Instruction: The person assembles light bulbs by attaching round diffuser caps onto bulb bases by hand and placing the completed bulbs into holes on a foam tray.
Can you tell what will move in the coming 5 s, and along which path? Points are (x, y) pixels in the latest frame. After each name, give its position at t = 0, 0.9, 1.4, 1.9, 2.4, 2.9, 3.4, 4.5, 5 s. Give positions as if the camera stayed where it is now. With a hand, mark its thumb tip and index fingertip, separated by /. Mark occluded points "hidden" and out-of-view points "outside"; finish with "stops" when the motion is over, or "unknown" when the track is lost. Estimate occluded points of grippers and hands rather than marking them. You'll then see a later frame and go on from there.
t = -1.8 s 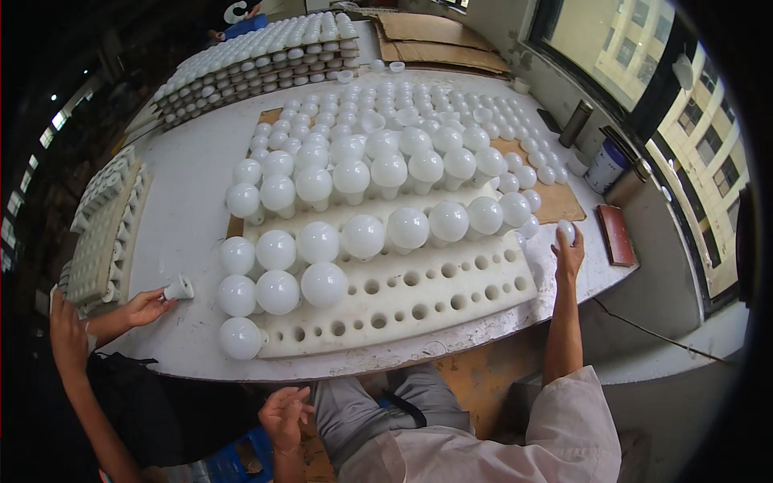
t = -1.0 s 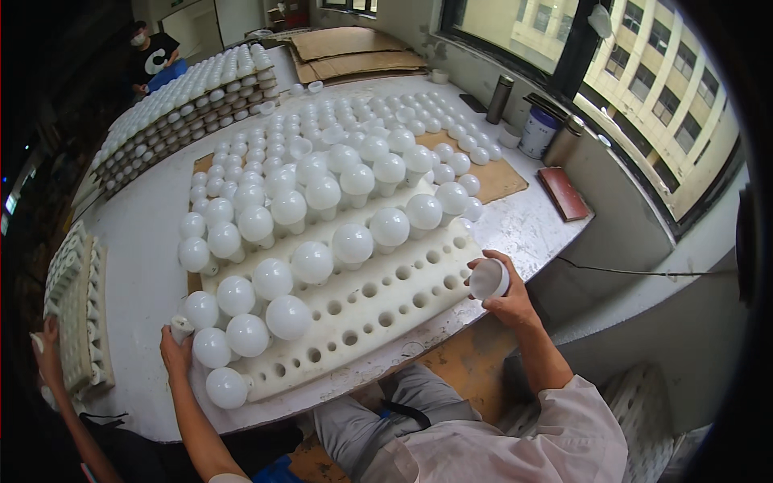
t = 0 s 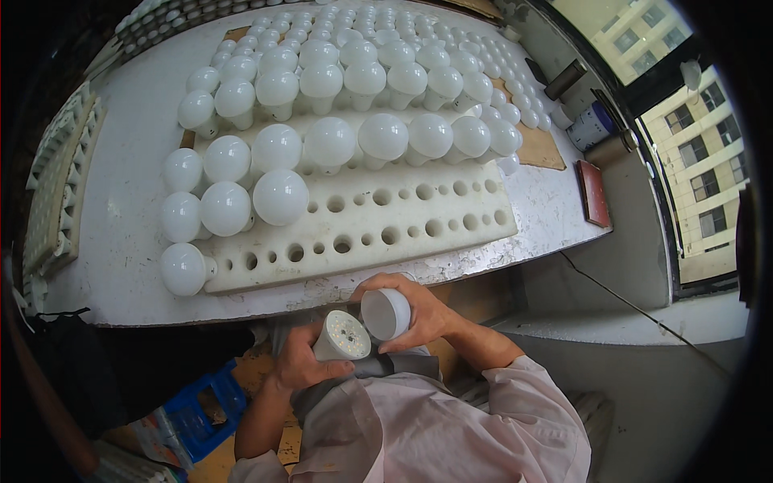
white round diffuser cap: (385, 314) (373, 346) (382, 371) (375, 349) (370, 356) (375, 358) (375, 357) (341, 187) (341, 187)
white LED bulb base: (342, 337) (340, 350) (343, 369) (336, 352) (336, 352) (340, 356) (344, 351) hidden hidden
left hand: (350, 368)/(351, 338) (360, 372)/(356, 347) (367, 391)/(357, 362) (365, 364)/(351, 341) (361, 354)/(356, 351) (365, 362)/(359, 344) (364, 353)/(358, 353) (297, 344)/(304, 330) (272, 342)/(275, 326)
right hand: (380, 353)/(364, 288) (368, 367)/(340, 323) (367, 384)/(351, 360) (368, 369)/(342, 320) (358, 368)/(336, 331) (359, 369)/(350, 333) (358, 370)/(344, 346) (532, 158)/(540, 144) (495, 162)/(504, 133)

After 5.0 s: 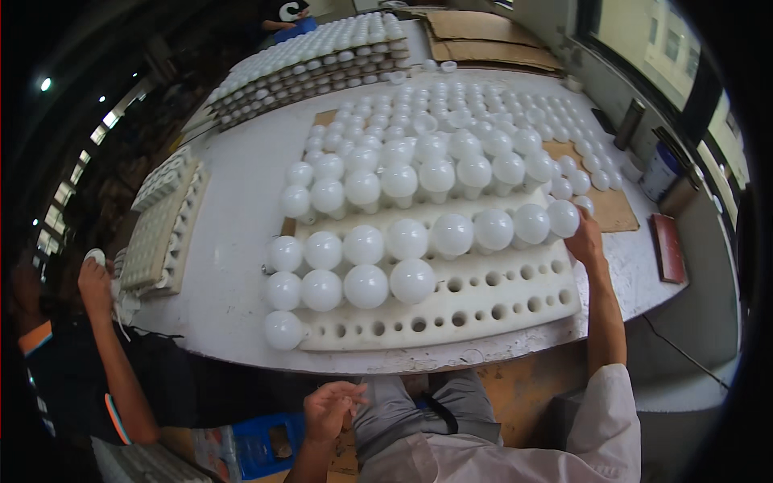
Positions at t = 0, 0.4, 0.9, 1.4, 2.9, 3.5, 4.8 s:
white round diffuser cap: (583, 206) (582, 278) (571, 394) (485, 359) (435, 413) (434, 421) (321, 334)
white LED bulb base: (268, 268) (243, 286) (276, 336) (336, 408) (410, 411) (413, 416) hidden
white LED bulb base: hidden hidden hidden hidden (179, 276) (179, 276) (259, 292)
left hand: (346, 398)/(351, 386) (252, 295)/(235, 270) (253, 283)/(243, 277) (340, 434)/(341, 392) (425, 429)/(424, 406) (427, 432)/(421, 408) (266, 298)/(250, 280)
right hand: (563, 233)/(569, 202) (563, 301)/(600, 249) (526, 439)/(572, 346) (472, 398)/(485, 329) (435, 429)/(415, 387) (429, 428)/(408, 399) (378, 364)/(356, 350)

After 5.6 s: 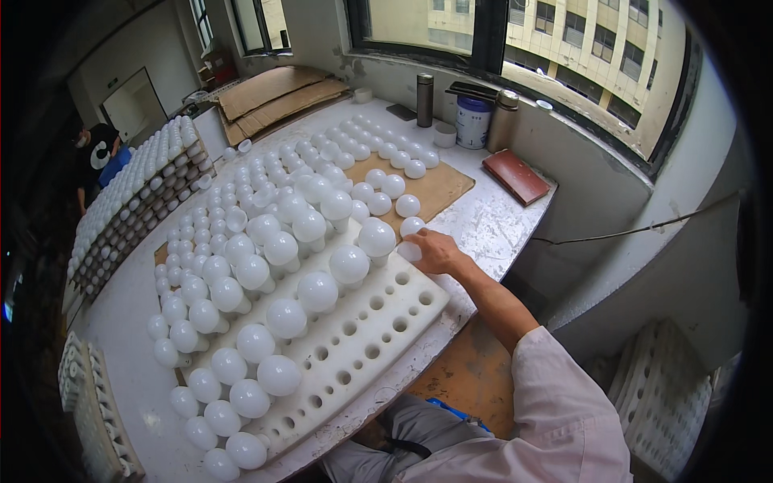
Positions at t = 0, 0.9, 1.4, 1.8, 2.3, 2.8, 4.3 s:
white round diffuser cap: (409, 250) (386, 404) (387, 426) (396, 439) (399, 451) (397, 457) (270, 428)
white LED bulb base: hidden (309, 451) (315, 461) (326, 467) (333, 475) outside hidden
left hand: outside (381, 458)/(369, 435) (384, 462)/(373, 440) (393, 464)/(383, 446) (404, 468)/(390, 450) (387, 455)/(397, 448) (206, 413)/(182, 394)
right hand: (411, 263)/(407, 234) (403, 431)/(361, 382) (403, 449)/(357, 421) (409, 454)/(362, 431) (401, 463)/(370, 454) (402, 463)/(354, 457) (400, 310)/(396, 293)

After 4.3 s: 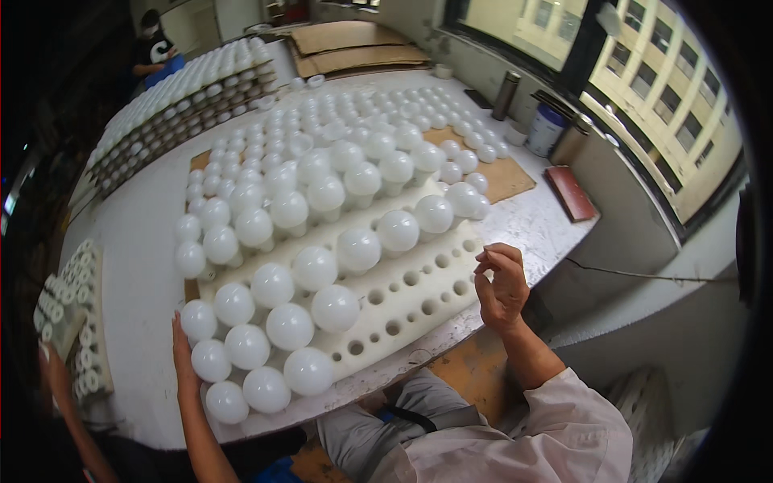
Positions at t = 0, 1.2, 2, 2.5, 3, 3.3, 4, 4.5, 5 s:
white round diffuser cap: (479, 208) (481, 329) (433, 400) (434, 415) (444, 360) (410, 277) (383, 282) stops
white LED bulb base: hidden (443, 394) (407, 414) (409, 425) (423, 381) hidden hidden hidden hidden
white foam tray with holes: (353, 314) (353, 314) (353, 314) (353, 314) (353, 314) (353, 314) (368, 299) (374, 285) (364, 288)
left hand: (214, 335)/(192, 308) (433, 429)/(422, 391) (424, 429)/(413, 402) (428, 435)/(415, 413) (411, 407)/(401, 380) (405, 392)/(394, 374) (373, 367)/(368, 347) (374, 361)/(355, 346) (379, 428)/(370, 420)
right hand: (481, 275)/(492, 256) (480, 362)/(471, 297) (436, 424)/(404, 385) (423, 430)/(403, 405) (437, 385)/(439, 344) (410, 303)/(411, 255) (484, 256)/(475, 246) (477, 244)/(467, 235) (472, 178)/(473, 152)

